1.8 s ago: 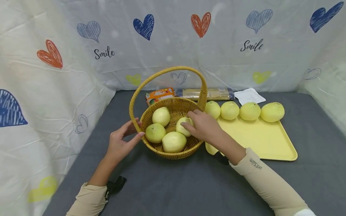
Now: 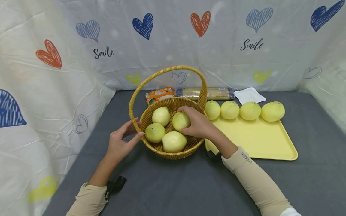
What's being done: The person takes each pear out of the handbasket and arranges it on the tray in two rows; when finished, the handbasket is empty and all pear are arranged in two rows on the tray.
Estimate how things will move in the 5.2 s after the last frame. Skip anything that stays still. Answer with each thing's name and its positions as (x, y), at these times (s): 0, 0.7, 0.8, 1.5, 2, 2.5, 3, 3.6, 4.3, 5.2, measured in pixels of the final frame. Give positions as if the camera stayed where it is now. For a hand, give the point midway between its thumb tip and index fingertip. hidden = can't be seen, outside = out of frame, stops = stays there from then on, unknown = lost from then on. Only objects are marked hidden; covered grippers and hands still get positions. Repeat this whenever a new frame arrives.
yellow-green pear: (181, 121) (184, 117) (185, 117) (200, 120) (210, 118) (219, 111) (222, 112) (220, 121) (217, 123) (218, 125)
right hand: (178, 121) (180, 116) (182, 117) (198, 120) (207, 118) (217, 112) (219, 112) (218, 121) (216, 124) (200, 126)

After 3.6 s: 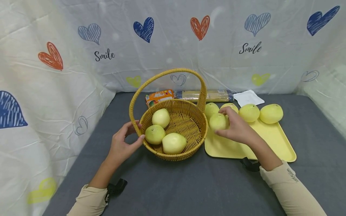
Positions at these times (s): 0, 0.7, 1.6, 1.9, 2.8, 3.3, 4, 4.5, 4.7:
yellow-green pear: (174, 143) (174, 143) (174, 143) (174, 143) (177, 134) stops
right hand: (217, 122) (215, 126) (200, 127) (180, 136) (174, 133) stops

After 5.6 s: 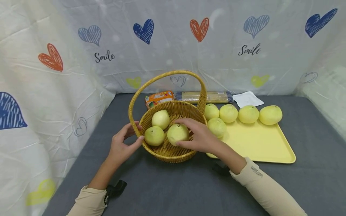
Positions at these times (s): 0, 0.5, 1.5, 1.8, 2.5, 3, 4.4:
yellow-green pear: (178, 134) (188, 134) (224, 117) (231, 115) (235, 122) (234, 129) (233, 128)
right hand: (174, 134) (184, 134) (222, 116) (229, 115) (233, 121) (230, 127) (228, 126)

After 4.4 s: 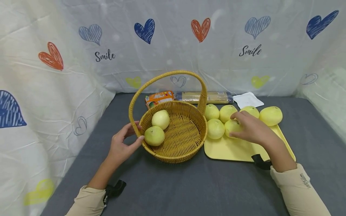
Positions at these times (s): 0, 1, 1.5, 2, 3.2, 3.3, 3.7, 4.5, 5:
yellow-green pear: (155, 136) (155, 136) (154, 136) (155, 138) (157, 142) (158, 142) (158, 139) (168, 139) (181, 138)
right hand: (229, 127) (159, 138) (154, 136) (155, 138) (154, 142) (155, 142) (156, 139) (167, 140) (181, 139)

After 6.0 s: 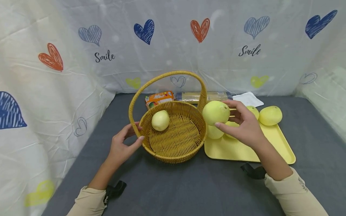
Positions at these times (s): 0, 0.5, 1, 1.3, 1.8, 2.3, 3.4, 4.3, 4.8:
yellow-green pear: (216, 113) (238, 104) (252, 111) (254, 115) (257, 122) (256, 127) (256, 130) stops
right hand: (218, 114) (241, 106) (254, 110) (258, 116) (260, 122) (258, 125) (256, 128) (248, 118) (207, 120)

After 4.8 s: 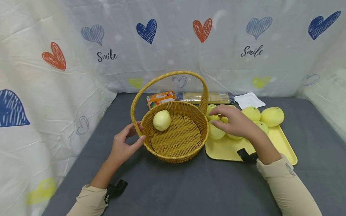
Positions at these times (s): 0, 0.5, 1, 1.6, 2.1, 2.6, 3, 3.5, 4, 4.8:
pale yellow pear: (162, 120) (162, 120) (168, 120) (172, 122) (172, 123) (172, 125) (172, 126) (171, 127) (172, 130) (179, 133)
right hand: (209, 120) (168, 128) (167, 124) (170, 125) (170, 124) (170, 127) (170, 128) (169, 129) (170, 132) (176, 134)

